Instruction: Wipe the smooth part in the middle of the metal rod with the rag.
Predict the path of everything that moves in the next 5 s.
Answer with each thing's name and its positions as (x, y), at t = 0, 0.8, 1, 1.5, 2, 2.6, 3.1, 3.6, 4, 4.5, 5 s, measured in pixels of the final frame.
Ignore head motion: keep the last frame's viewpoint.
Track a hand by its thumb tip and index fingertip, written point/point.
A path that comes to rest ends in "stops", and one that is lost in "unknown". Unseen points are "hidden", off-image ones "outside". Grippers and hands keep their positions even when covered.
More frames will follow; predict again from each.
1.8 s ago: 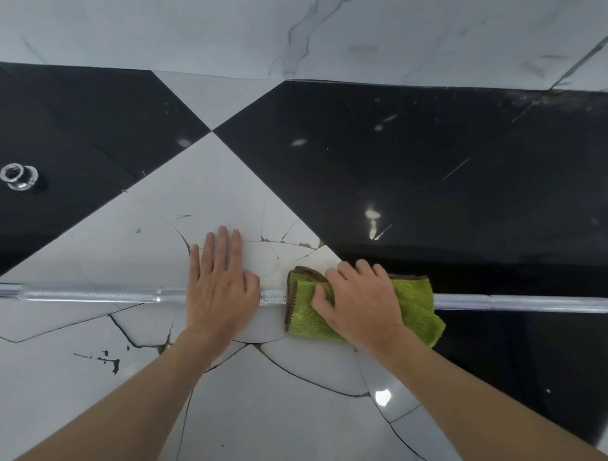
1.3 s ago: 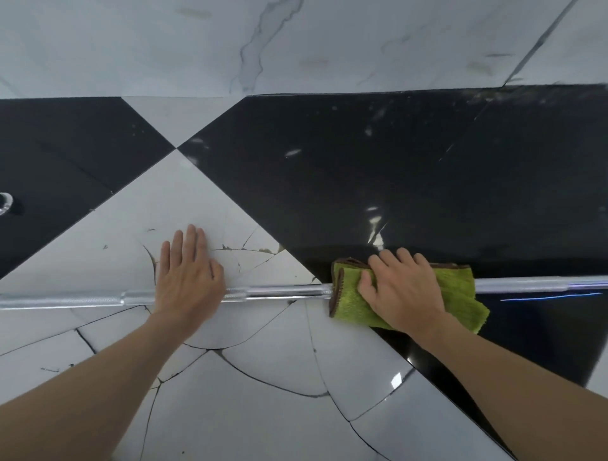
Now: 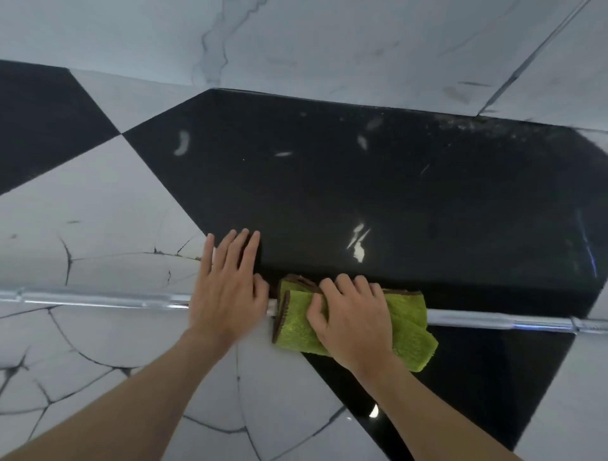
green rag with brown trim: (353, 321) (398, 300) (343, 292) (462, 285) (383, 272) (425, 293) (414, 321) (371, 325) (472, 350) (358, 364) (413, 349)
chrome metal rod with threaded ends: (195, 303) (213, 277) (213, 271) (215, 259) (216, 251) (218, 270) (214, 296) (213, 303) (210, 325) (206, 346) (213, 330)
left hand: (257, 275)/(251, 237) (259, 230)/(250, 205) (259, 222)/(251, 199) (257, 204)/(254, 189) (262, 194)/(256, 180) (252, 221)/(251, 203) (256, 258)/(242, 218) (252, 272)/(235, 230) (250, 306)/(234, 263) (238, 325)/(233, 290) (249, 299)/(238, 267)
right hand: (321, 291)/(328, 300) (366, 263)/(366, 278) (308, 253)/(315, 269) (435, 255)/(435, 262) (347, 241)/(351, 252) (393, 262)/(395, 273) (380, 285)/(377, 295) (335, 291)/(340, 305) (449, 318)/(446, 325) (321, 326)/(322, 340) (378, 317)/(381, 328)

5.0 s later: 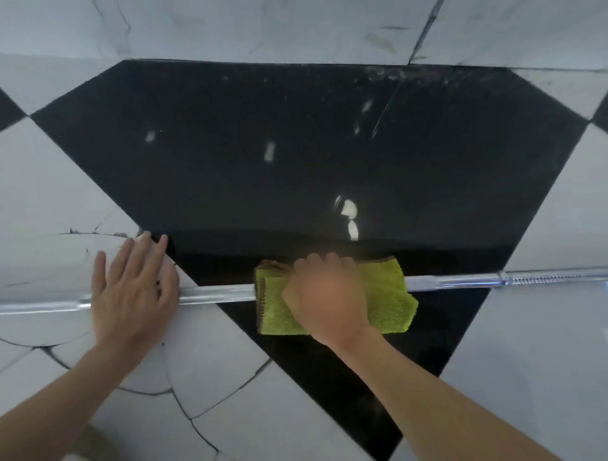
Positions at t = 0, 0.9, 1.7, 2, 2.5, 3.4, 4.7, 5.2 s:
green rag with brown trim: (334, 298) (388, 252) (460, 230) (394, 225) (402, 215) (363, 237) (363, 273) (477, 276)
chrome metal rod with threaded ends: (128, 300) (138, 252) (139, 231) (141, 223) (141, 214) (138, 235) (132, 273) (134, 281)
left hand: (164, 267)/(157, 239) (268, 212)/(247, 178) (264, 182)/(248, 151) (261, 171)/(251, 149) (255, 158)/(249, 140) (265, 196)/(251, 162) (268, 249)/(253, 215) (267, 263)/(252, 232)
right hand: (297, 271)/(306, 282) (347, 227)/(351, 243) (432, 202)/(430, 218) (355, 203)/(358, 213) (368, 192)/(369, 205) (322, 214)/(329, 232) (327, 247)/(336, 262) (442, 247)/(448, 260)

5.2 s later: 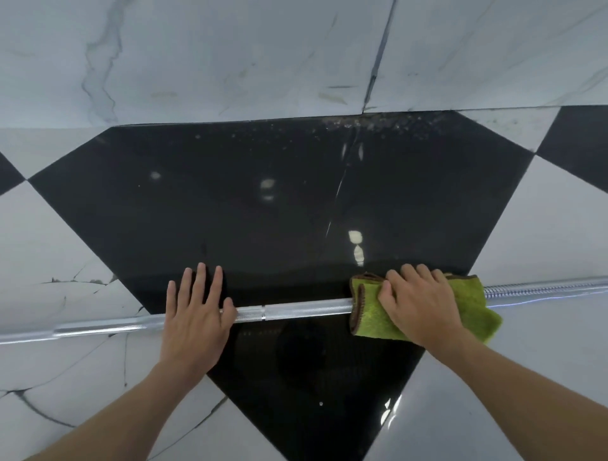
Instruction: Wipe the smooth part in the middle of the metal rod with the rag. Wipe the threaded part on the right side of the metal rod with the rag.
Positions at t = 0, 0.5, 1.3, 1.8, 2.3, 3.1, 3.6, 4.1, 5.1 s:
green rag with brown trim: (423, 308) (424, 312) (425, 308) (487, 289) (543, 259) (557, 244) (481, 243) (556, 235) (565, 266)
chrome metal rod with threaded ends: (97, 327) (104, 333) (288, 309) (385, 288) (389, 265) (398, 251) (390, 246) (388, 245) (395, 273)
left hand: (224, 303)/(215, 274) (331, 288)/(325, 249) (350, 292)/(337, 267) (372, 277)/(358, 251) (403, 241)/(387, 214) (391, 219)/(374, 187) (386, 212)/(374, 187) (384, 209)/(373, 180) (408, 253)/(393, 224)
right hand: (389, 281)/(399, 292) (391, 283)/(401, 295) (397, 280)/(409, 288) (455, 266)/(461, 271) (514, 235)/(514, 243) (529, 223)/(527, 231) (449, 220)/(449, 232) (527, 215)/(527, 227) (529, 245)/(531, 250)

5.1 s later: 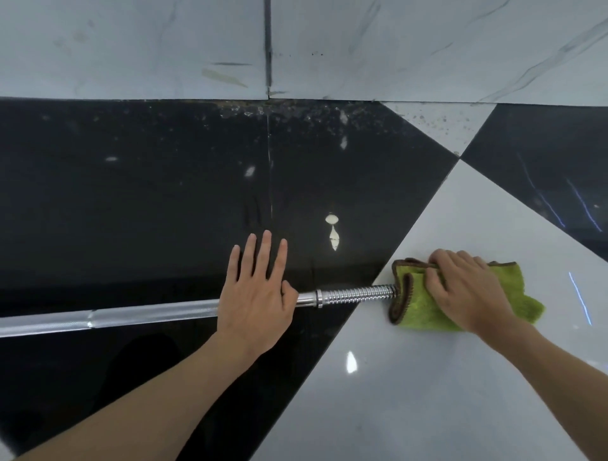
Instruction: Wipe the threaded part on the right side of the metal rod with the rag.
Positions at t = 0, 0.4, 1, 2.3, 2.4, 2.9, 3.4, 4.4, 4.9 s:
green rag with brown trim: (464, 296) (437, 314) (426, 333) (495, 272) (488, 269) (430, 268) (484, 250) (505, 270) (443, 293)
chrome metal rod with threaded ends: (271, 303) (270, 314) (270, 336) (284, 282) (285, 280) (282, 272) (285, 258) (288, 274) (282, 296)
left hand: (287, 280)/(280, 241) (297, 274)/(288, 235) (302, 309)/(291, 266) (337, 232)/(329, 199) (336, 226)/(329, 194) (331, 215)/(328, 193) (342, 218)/(330, 184) (351, 248)/(335, 213) (347, 265)/(333, 227)
right hand: (430, 269)/(435, 273) (401, 292)/(404, 295) (390, 309)/(400, 309) (461, 244)/(463, 257) (455, 242)/(457, 256) (397, 244)/(403, 250) (455, 223)/(456, 238) (475, 245)/(473, 258) (406, 269)/(414, 278)

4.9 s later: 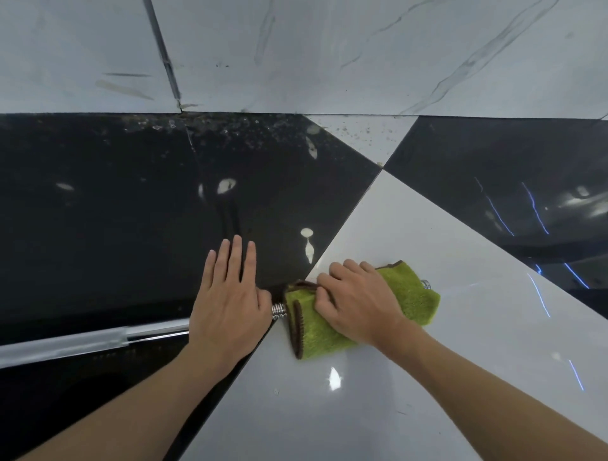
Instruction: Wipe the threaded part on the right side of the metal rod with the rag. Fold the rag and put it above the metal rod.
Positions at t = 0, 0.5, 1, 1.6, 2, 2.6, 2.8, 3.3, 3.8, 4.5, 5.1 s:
green rag with brown trim: (361, 309) (440, 304) (440, 305) (450, 306) (438, 309) (400, 271) (318, 259) hidden hidden hidden hidden
chrome metal rod with threaded ends: (223, 320) (226, 334) (233, 334) outside stops
left hand: (257, 286)/(246, 245) (262, 305)/(251, 269) (372, 304)/(344, 307) (401, 299)/(391, 293) (389, 296)/(370, 289) (328, 253)/(336, 247) (222, 229)/(236, 226) unknown
right hand: (323, 286)/(333, 294) (405, 278)/(413, 285) (458, 278)/(471, 248) (494, 286)/(494, 293) (456, 276)/(463, 282) (443, 229)/(442, 242) (375, 197)/(380, 221) unknown

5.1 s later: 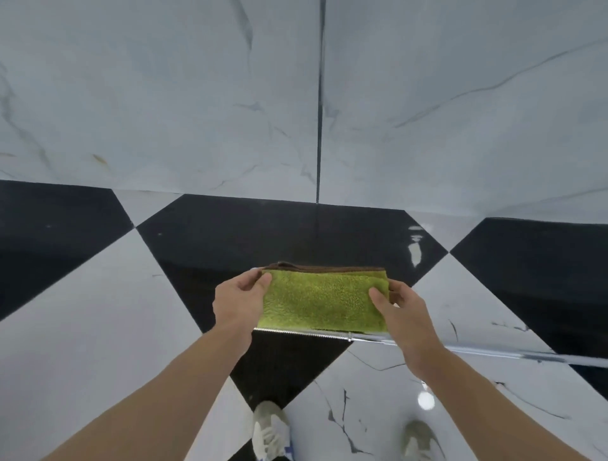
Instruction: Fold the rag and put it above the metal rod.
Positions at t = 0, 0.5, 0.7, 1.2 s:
green rag with brown trim: (323, 299) (306, 283) stops
left hand: (270, 276)/(265, 269) (274, 268)/(274, 266) (279, 267)/(277, 265) (300, 284)/(291, 263)
right hand: (373, 289)/(376, 283) (335, 276)/(338, 274) (331, 278)/(335, 276) (313, 282)/(323, 265)

